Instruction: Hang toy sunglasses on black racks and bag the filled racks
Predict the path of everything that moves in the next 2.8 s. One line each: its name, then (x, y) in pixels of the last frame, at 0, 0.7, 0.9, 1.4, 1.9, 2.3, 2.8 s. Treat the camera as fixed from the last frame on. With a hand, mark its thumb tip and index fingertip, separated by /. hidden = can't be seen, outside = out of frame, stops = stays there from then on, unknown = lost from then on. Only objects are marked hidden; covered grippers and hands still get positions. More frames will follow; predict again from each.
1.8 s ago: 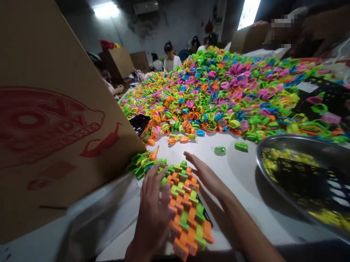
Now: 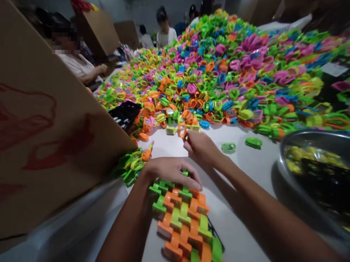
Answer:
black rack filled with orange and green toy sunglasses: (182, 220) (192, 246) (188, 246) (188, 248) (186, 247) (184, 252) (179, 243)
orange toy sunglasses with yellow stem: (183, 132) (231, 217) (241, 224) (223, 219) (205, 221) hidden hidden
left hand: (201, 190)/(200, 191) (215, 200)/(194, 206) (210, 199)/(187, 202) (203, 200)/(184, 200) (207, 204)/(183, 206) (212, 241)/(189, 217) (206, 236)/(188, 214)
right hand: (187, 144)/(184, 143) (212, 225)/(212, 215) (211, 226)/(216, 216) (203, 221)/(202, 219) (204, 230)/(191, 233) (198, 229)/(185, 232) (204, 153)/(200, 144)

